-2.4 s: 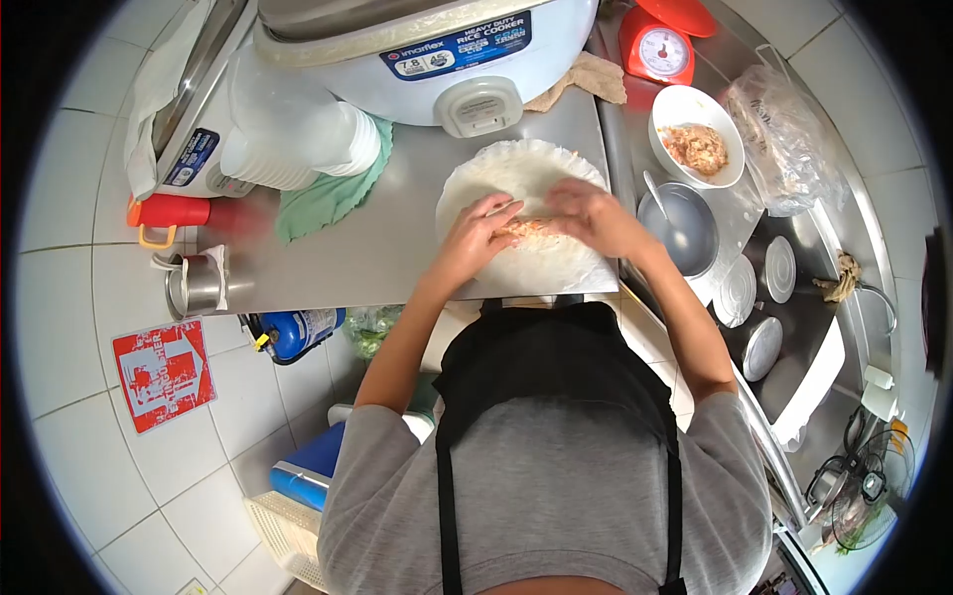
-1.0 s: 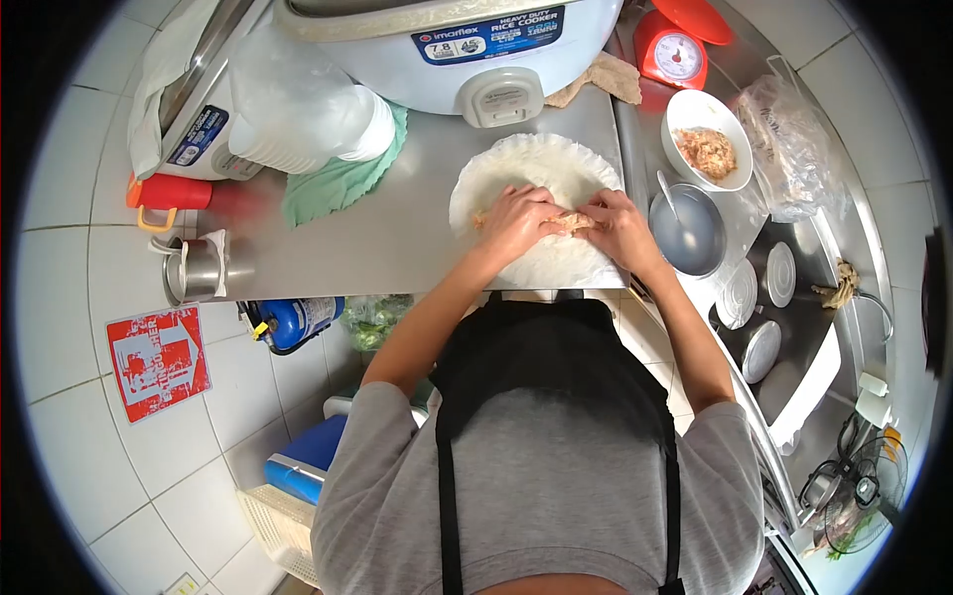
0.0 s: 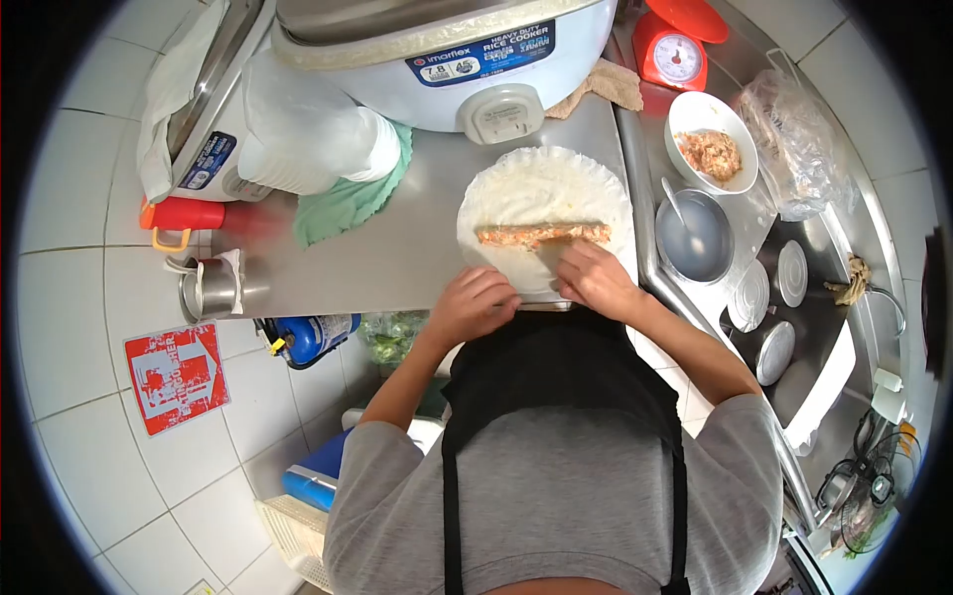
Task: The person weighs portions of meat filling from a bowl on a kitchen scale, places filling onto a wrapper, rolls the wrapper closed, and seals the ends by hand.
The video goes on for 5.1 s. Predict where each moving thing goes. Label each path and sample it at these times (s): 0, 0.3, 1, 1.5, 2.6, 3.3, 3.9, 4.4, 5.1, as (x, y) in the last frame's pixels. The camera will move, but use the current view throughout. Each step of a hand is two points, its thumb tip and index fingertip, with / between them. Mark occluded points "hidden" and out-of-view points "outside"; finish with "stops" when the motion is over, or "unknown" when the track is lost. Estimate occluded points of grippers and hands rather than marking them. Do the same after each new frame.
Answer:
spring roll wrapper with meat filling: (545, 226) (542, 193) (553, 192) (552, 194) (546, 199) (548, 200) stops
left hand: (518, 306)/(515, 296) (543, 251)/(546, 218) (569, 231)/(568, 203) (565, 237)/(565, 214) (528, 234)/(530, 210) (498, 240)/(501, 210) (489, 244)/(487, 220) (578, 243)/(570, 227) (572, 250)/(571, 229)
right hand: (566, 279)/(570, 271) (574, 172)/(576, 166) (594, 228)/(592, 211) (599, 231)/(598, 220) (559, 234)/(562, 222) (523, 236)/(524, 219) (537, 242)/(538, 226) (591, 187)/(583, 183) (595, 249)/(590, 231)

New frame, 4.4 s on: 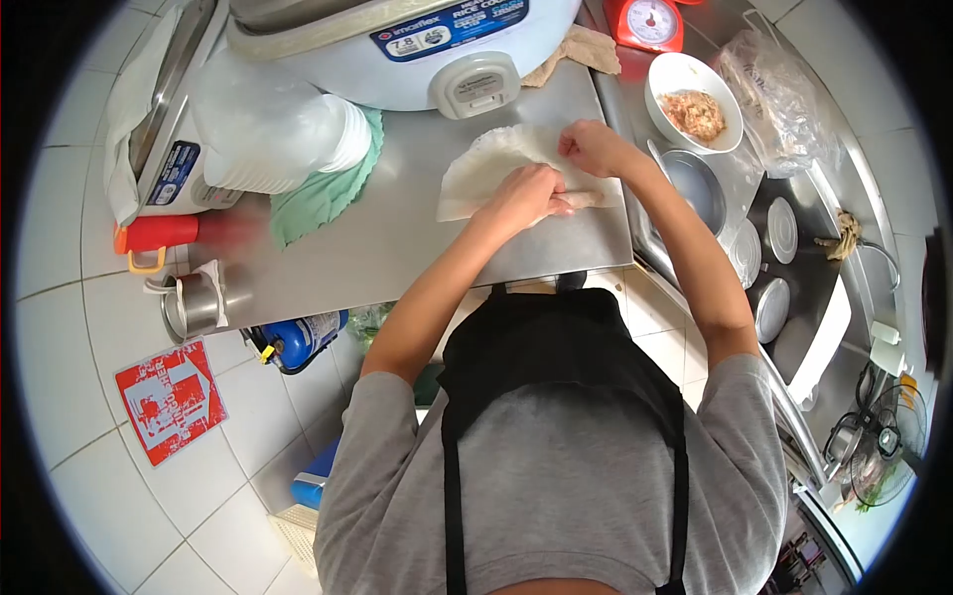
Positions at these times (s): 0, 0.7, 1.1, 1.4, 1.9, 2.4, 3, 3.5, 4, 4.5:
left hand: (568, 213)/(557, 197) (562, 221)/(558, 199) (561, 223)/(557, 200) (521, 225)/(515, 199) (511, 223)/(504, 200) (489, 227)/(487, 200) (474, 232)/(473, 207) (472, 231)/(468, 206) (526, 225)/(528, 197) (532, 205)/(530, 177)
right hand: (575, 154)/(566, 151) (585, 218)/(578, 199) (584, 218)/(580, 201) (563, 223)/(566, 206) (536, 225)/(539, 206) (514, 226)/(511, 206) (500, 228)/(497, 206) (598, 219)/(600, 201) (555, 217)/(552, 202) (551, 199)/(544, 182)

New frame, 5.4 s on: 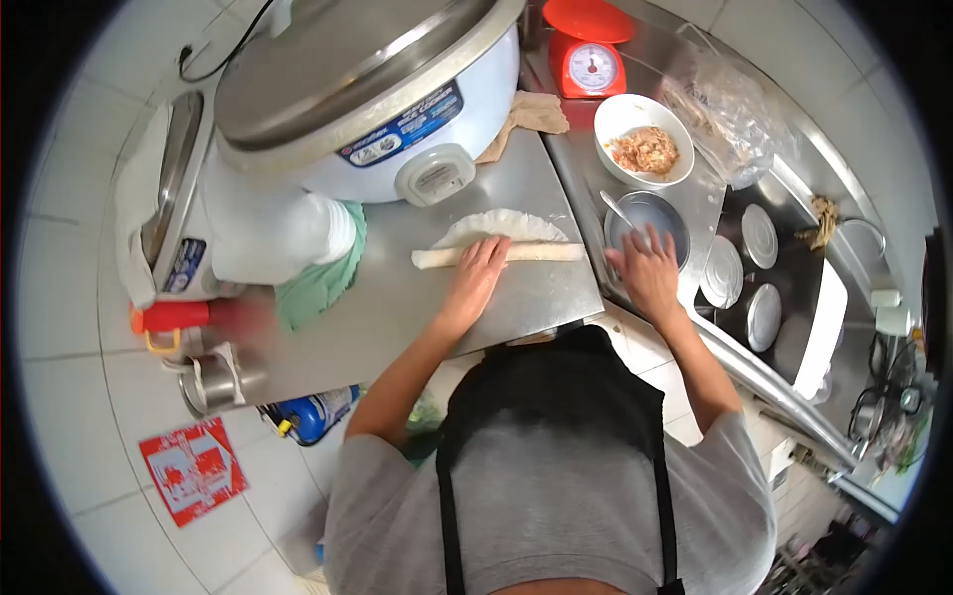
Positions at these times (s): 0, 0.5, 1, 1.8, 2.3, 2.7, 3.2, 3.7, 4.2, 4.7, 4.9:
spring roll wrapper with meat filling: (502, 250) (488, 250) (493, 249) (487, 254) (493, 251) (492, 243) (497, 221) (493, 208) (492, 293) (501, 285) (496, 283)
left hand: (504, 267)/(507, 241) (504, 268)/(507, 244) (504, 266)/(505, 242) (500, 268)/(503, 245) (504, 266)/(504, 242) (503, 265)/(504, 240) (512, 247)/(503, 207) (495, 221)/(494, 196) (475, 313)/(470, 276) (508, 298)/(505, 264) (539, 290)/(531, 260)
right hand: (605, 256)/(617, 247) (559, 243)/(540, 226) (613, 253)/(608, 225) (473, 236)/(448, 235) (583, 251)/(553, 232) (525, 259)/(517, 238) (518, 238)/(511, 221) (515, 218)/(506, 201) (526, 297)/(522, 271) (577, 288)/(578, 266) (632, 282)/(645, 271)

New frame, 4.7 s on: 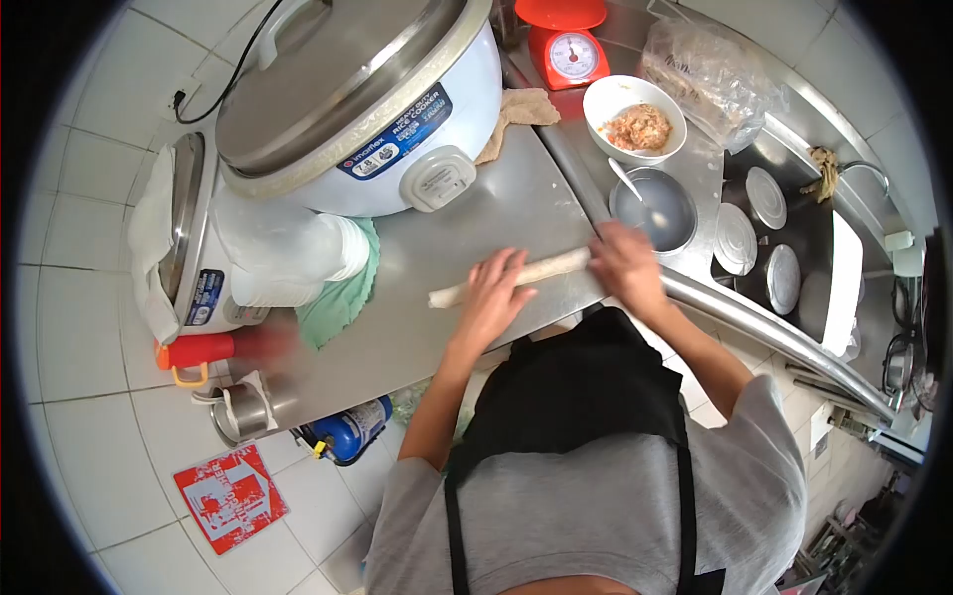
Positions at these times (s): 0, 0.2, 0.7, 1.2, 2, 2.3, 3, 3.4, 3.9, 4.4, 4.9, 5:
spring roll wrapper with meat filling: (515, 277) (510, 276) (523, 288) (511, 312) (493, 301) (508, 313) (513, 309) (496, 316) (466, 256) (484, 243) (497, 234) (513, 238)
left hand: (524, 289)/(516, 256) (554, 276)/(541, 249) (542, 317)/(506, 276) (525, 345)/(505, 290) (506, 328)/(498, 282) (500, 335)/(524, 303) (496, 318)/(528, 312) (445, 294)/(523, 305) (446, 262)/(472, 231) (501, 261)/(476, 225) (492, 260)/(517, 243) (491, 253)/(530, 249)
right hand: (591, 270)/(589, 248) (644, 257)/(656, 245) (562, 311)/(562, 293) (524, 311)/(520, 298) (510, 296)/(503, 286) (534, 301)/(522, 308) (521, 293)/(513, 290) (503, 279)/(490, 269) (491, 277)/(484, 247) (493, 257)/(482, 247) (645, 255)/(663, 250) (646, 250)/(661, 246)

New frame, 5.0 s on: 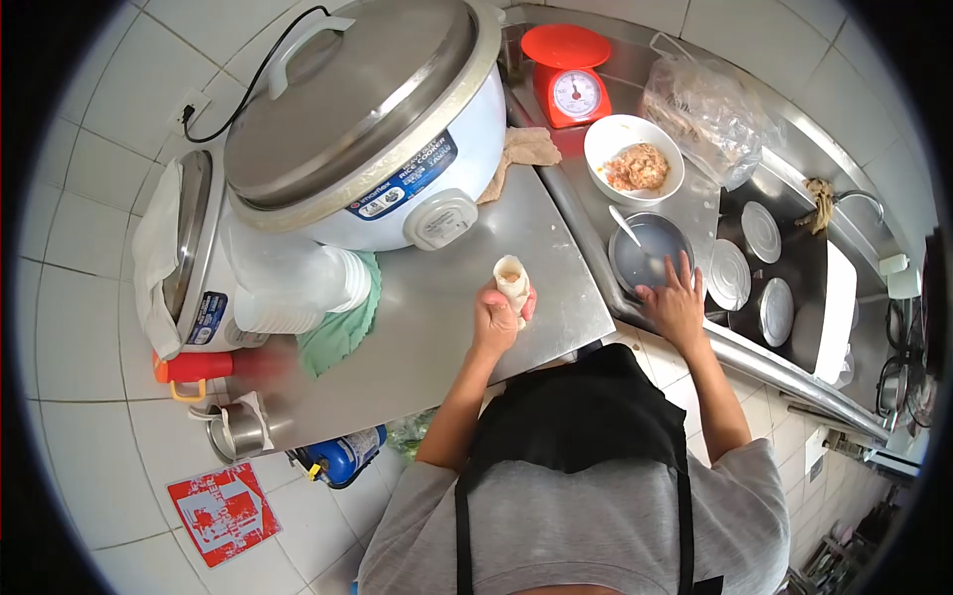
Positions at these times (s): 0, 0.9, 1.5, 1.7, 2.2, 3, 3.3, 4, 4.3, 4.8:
spring roll wrapper with meat filling: (512, 286) (537, 345) (534, 359) (521, 347) (517, 348) (531, 371) (530, 372) (514, 346) (508, 337) (486, 308)
left hand: (491, 302)/(528, 295) (568, 373)/(558, 332) (534, 401)/(549, 339) (535, 394)/(533, 328) (530, 396)/(528, 329) (498, 382)/(547, 376) (522, 387)/(535, 366) (477, 358)/(527, 354) (465, 344)/(532, 341) (432, 297)/(488, 279)
right hand: (640, 292)/(655, 288) (556, 369)/(550, 343) (546, 353)/(533, 338) (531, 346)/(520, 329) (535, 343)/(523, 332) (557, 366)/(540, 371) (556, 365)/(525, 366) (529, 362)/(533, 332) (523, 339)/(541, 324) (501, 363)/(500, 299)

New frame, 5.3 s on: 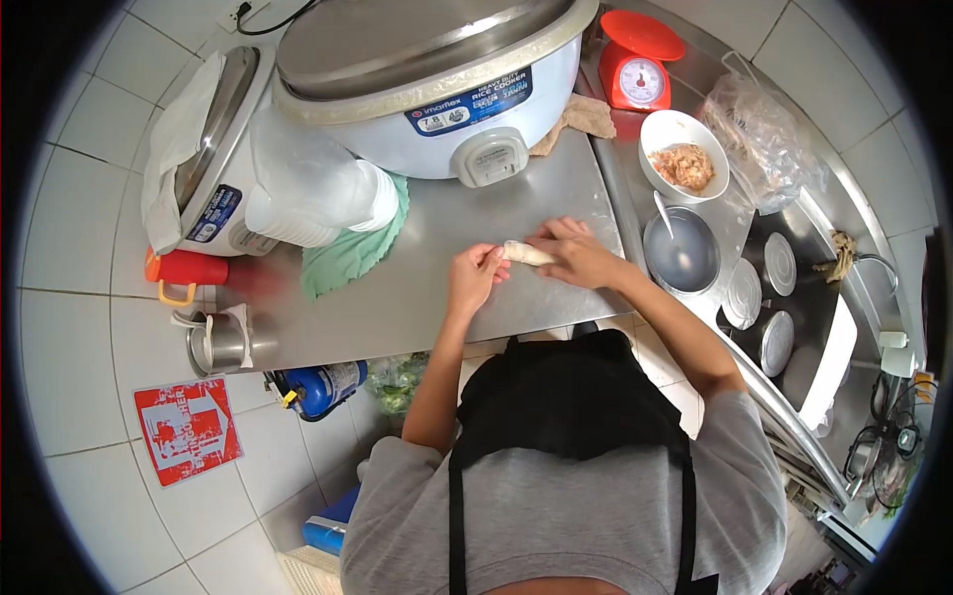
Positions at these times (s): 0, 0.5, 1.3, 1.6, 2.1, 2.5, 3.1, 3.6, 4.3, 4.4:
spring roll wrapper with meat filling: (542, 257) (530, 259) (544, 249) (534, 257) (568, 243) (576, 215) (538, 229) (346, 331) (263, 316) (264, 315)
left hand: (500, 248)/(504, 252) (504, 255)/(506, 256) (507, 245)/(509, 253) (506, 249)/(508, 256) (530, 237)/(520, 207) (566, 236)/(561, 206) (516, 216)/(504, 203) (372, 306)/(371, 296) (289, 314)/(276, 305) (335, 308)/(327, 299)
right hand: (549, 275)/(534, 246) (535, 276)/(509, 249) (532, 266)/(515, 237) (548, 285)/(523, 259) (581, 263)/(590, 224) (576, 238)/(579, 206) (580, 246)/(576, 220) (384, 334)/(379, 312) (686, 187)/(686, 165) (696, 182)/(683, 152)

